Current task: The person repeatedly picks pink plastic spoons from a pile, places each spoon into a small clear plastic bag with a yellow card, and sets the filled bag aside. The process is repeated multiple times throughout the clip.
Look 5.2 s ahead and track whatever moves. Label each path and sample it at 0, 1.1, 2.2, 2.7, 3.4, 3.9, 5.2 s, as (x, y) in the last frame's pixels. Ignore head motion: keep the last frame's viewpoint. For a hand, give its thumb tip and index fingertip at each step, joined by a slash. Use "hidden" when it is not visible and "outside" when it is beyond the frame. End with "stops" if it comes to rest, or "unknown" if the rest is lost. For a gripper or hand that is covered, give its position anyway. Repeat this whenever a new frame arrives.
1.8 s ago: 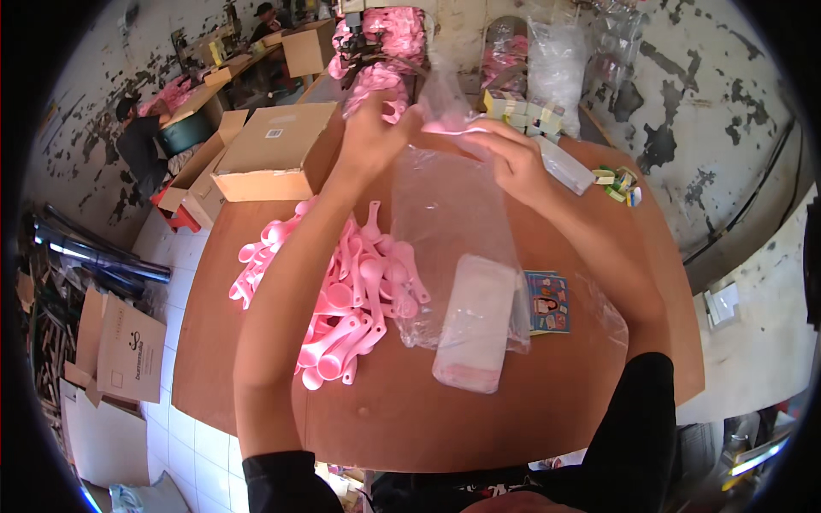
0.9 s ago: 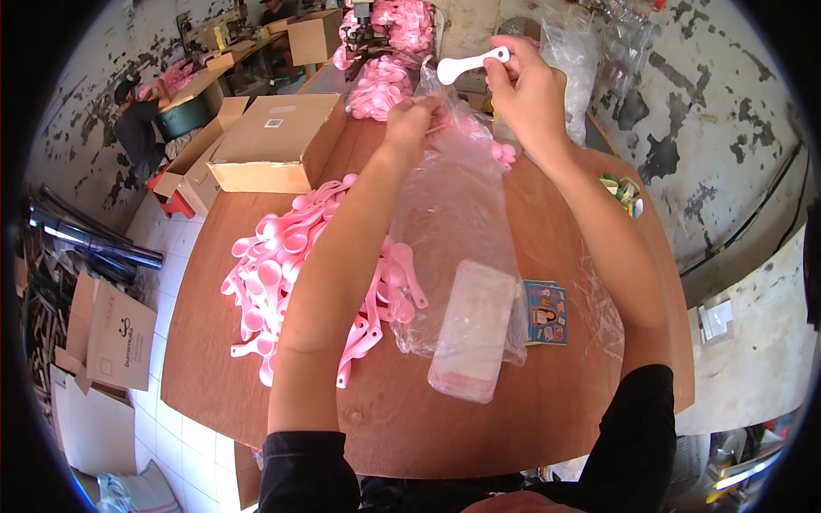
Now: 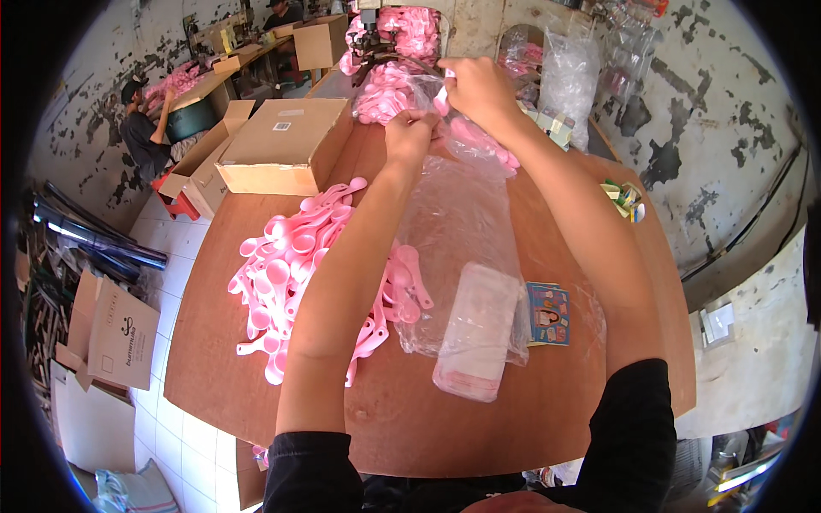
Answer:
clear bag of pink spoons: (467, 136) (469, 113) (486, 141) (484, 142) (479, 128) (473, 75) (472, 103)
left hand: (437, 112)/(435, 113) (408, 62)/(416, 66) (475, 151)/(472, 137) (475, 164)/(479, 149) (471, 149)/(471, 128) (400, 303)/(417, 264) (359, 405)/(368, 398)
right hand: (446, 77)/(439, 63) (483, 113)/(483, 105) (505, 151)/(493, 146) (495, 134)/(503, 144) (499, 137)/(497, 130) (494, 78)/(496, 64) (532, 81)/(539, 68)

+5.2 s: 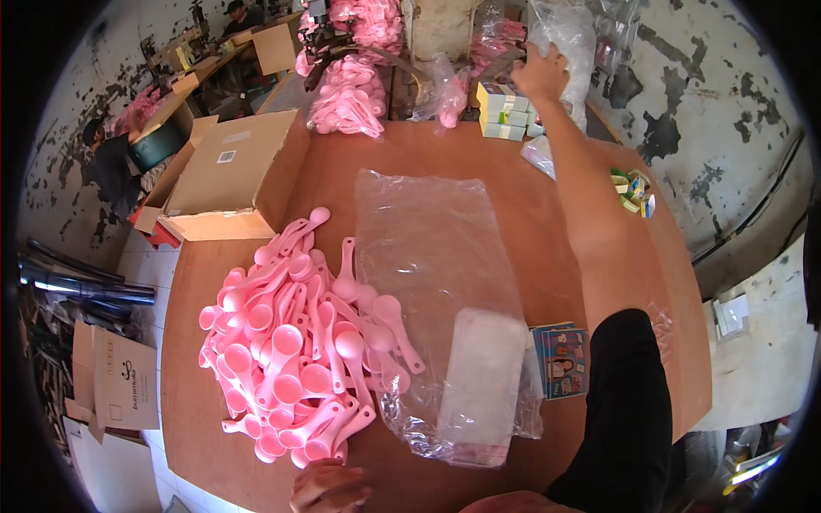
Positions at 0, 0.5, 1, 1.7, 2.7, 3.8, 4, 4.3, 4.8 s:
large empty clear plastic bag: (436, 295) (436, 295) (436, 295) (436, 295) (318, 403) (381, 497) (369, 502) (403, 507) (520, 400)
bag stuffed with clear plastic scraps: (564, 54) (564, 55) (632, 95) (602, 101) (577, 469) stops
left hand: (357, 496)/(364, 491) (348, 488)/(356, 481) (362, 489)/(361, 480) (455, 277)/(408, 212) (223, 286)/(222, 238) outside outside/(347, 510) outside/(375, 488) (434, 374)/(433, 343)
right hand: (517, 60)/(524, 44) (542, 63)/(555, 53) (623, 61)/(637, 56) (626, 93)/(628, 63) (442, 500)/(428, 408) outside/(341, 491) outside outside (550, 409)/(545, 359)

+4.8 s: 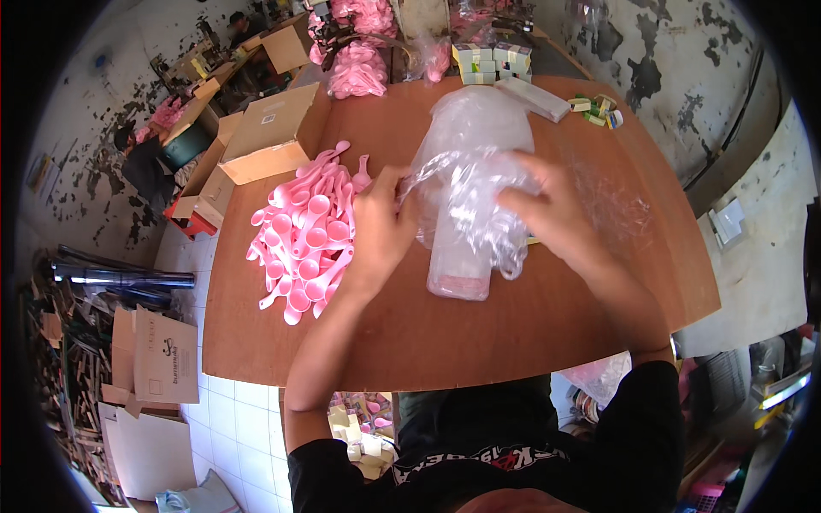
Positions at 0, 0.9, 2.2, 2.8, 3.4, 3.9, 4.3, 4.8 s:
large empty clear plastic bag: (477, 205) (437, 130) hidden hidden hidden hidden hidden hidden
bag stuffed with clear plastic scraps: (477, 132) (387, 137) (395, 138) (404, 121) (427, 115) (417, 117) (418, 132) (442, 141)
left hand: (416, 193)/(410, 164) (411, 158)/(418, 164) (434, 120)/(445, 115) (462, 143)/(494, 89) (440, 149)/(439, 115) (450, 163)/(456, 108) (421, 141)/(414, 128) (451, 161)/(437, 150)
right hand: (496, 201)/(486, 169) (430, 168)/(394, 133) (490, 129)/(477, 106) (477, 95)/(476, 73) (464, 185)/(477, 68) (458, 155)/(447, 143) (479, 168)/(473, 98) (449, 190)/(436, 112)

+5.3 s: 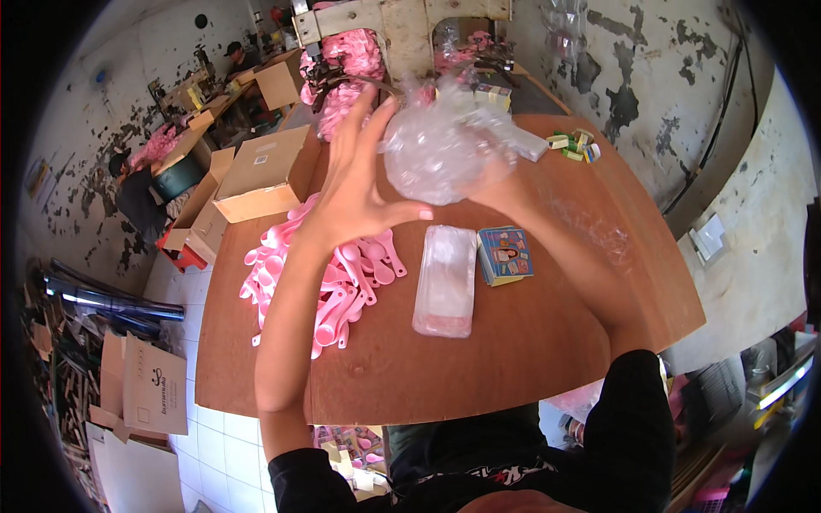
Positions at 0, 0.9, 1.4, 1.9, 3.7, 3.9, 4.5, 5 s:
bag stuffed with clear plastic scraps: (444, 144) (468, 40) (444, 61) (464, 108) stops
small clear plastic bag: hidden hidden hidden hidden (441, 292) (442, 290) (438, 269) (440, 263)
yellow-backed printed card: hidden hidden hidden hidden hidden hidden (507, 253) (442, 233)
left hand: (424, 207)/(395, 107) (402, 405)/(410, 382) (405, 380)/(415, 355) (417, 392)/(419, 370) (427, 294)/(433, 278) (435, 284)/(434, 275) (434, 269)/(430, 250) (435, 268)/(422, 231)
right hand: (448, 177)/(458, 127) (517, 59)/(545, 53) (506, 68)/(524, 53) (522, 78)/(529, 65) (449, 278)/(451, 276) (454, 278)/(455, 274) (527, 267)/(525, 257) (469, 219)/(467, 213)

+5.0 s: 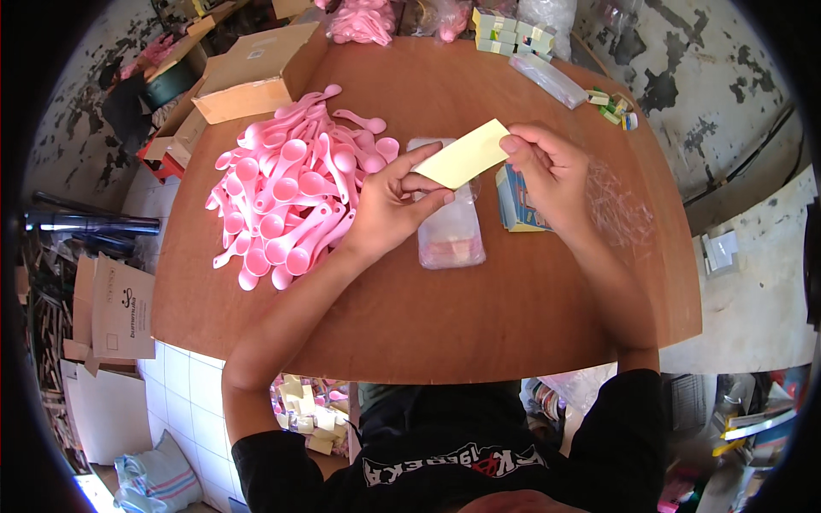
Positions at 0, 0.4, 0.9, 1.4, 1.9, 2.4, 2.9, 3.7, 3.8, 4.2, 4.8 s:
small clear plastic bag: (452, 190) (450, 140) (439, 148) (443, 180) (370, 117) (371, 114) (424, 161) (432, 170) (436, 158) (445, 154) (467, 167)
yellow-backed printed card: (463, 154) (463, 132) (436, 156) (435, 204) (360, 145) (362, 148) (403, 185) (419, 185) (425, 175) (429, 182) (440, 188)
pink plastic spoon: hidden hidden hidden hidden (381, 193) (436, 140) (485, 116) (468, 119) (467, 120) (457, 160) (461, 179)
left hand: (445, 195)/(436, 147) (463, 133)/(449, 83) (463, 130)/(464, 112) (479, 144)/(480, 124) (387, 119)/(370, 96) (396, 123)/(376, 96) (437, 179)/(447, 138) (451, 121)/(456, 138) (450, 113)/(460, 130) (450, 124)/(462, 112) (438, 146)/(473, 134)
right hand: (505, 142)/(502, 136) (484, 110)/(481, 105) (477, 125)/(466, 121) (469, 163)/(459, 158) (386, 209)/(393, 196) (460, 97)/(444, 107) (491, 115)/(474, 78) (478, 109)/(475, 92) (475, 104)/(478, 89) (472, 111)/(480, 99) (489, 116)/(487, 119)

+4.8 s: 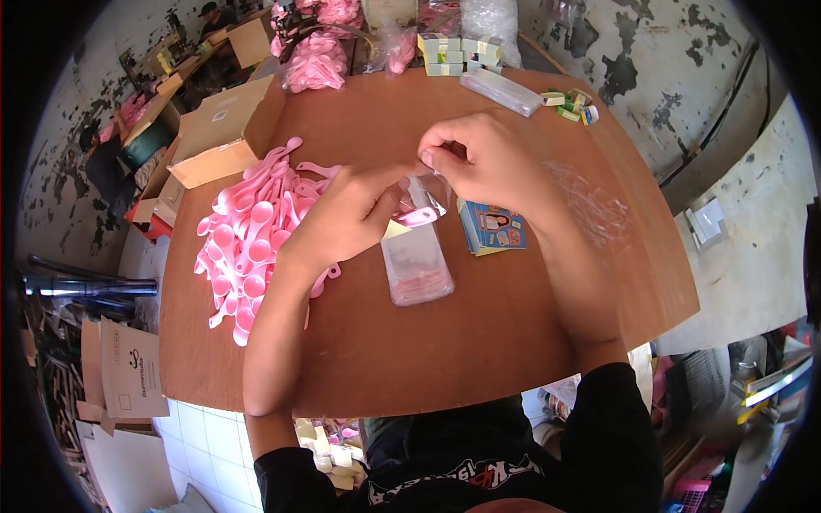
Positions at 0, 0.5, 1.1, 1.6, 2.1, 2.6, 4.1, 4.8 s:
small clear plastic bag: (417, 205) (402, 229) (409, 231) (396, 176) (413, 188) (422, 181) (390, 206) hidden
yellow-backed printed card: (395, 230) (379, 255) (386, 256) (375, 212) (407, 219) (421, 211) (391, 219) hidden
pink plastic spoon: (414, 218) (419, 226) (422, 233) (406, 179) (432, 183) (423, 177) (387, 165) hidden
left hand: (387, 190)/(419, 171) (403, 187)/(422, 173) (404, 201)/(422, 187) (382, 137)/(393, 130) (394, 136)/(408, 130) (434, 190)/(417, 128) (377, 208)/(367, 152) (360, 475)/(364, 462)
right hand: (429, 152)/(429, 154) (434, 171)/(435, 160) (430, 175)/(438, 174) (581, 154)/(576, 153) (433, 123)/(429, 117) (424, 117)/(422, 111) (420, 193)/(405, 149) (419, 274)/(419, 257)

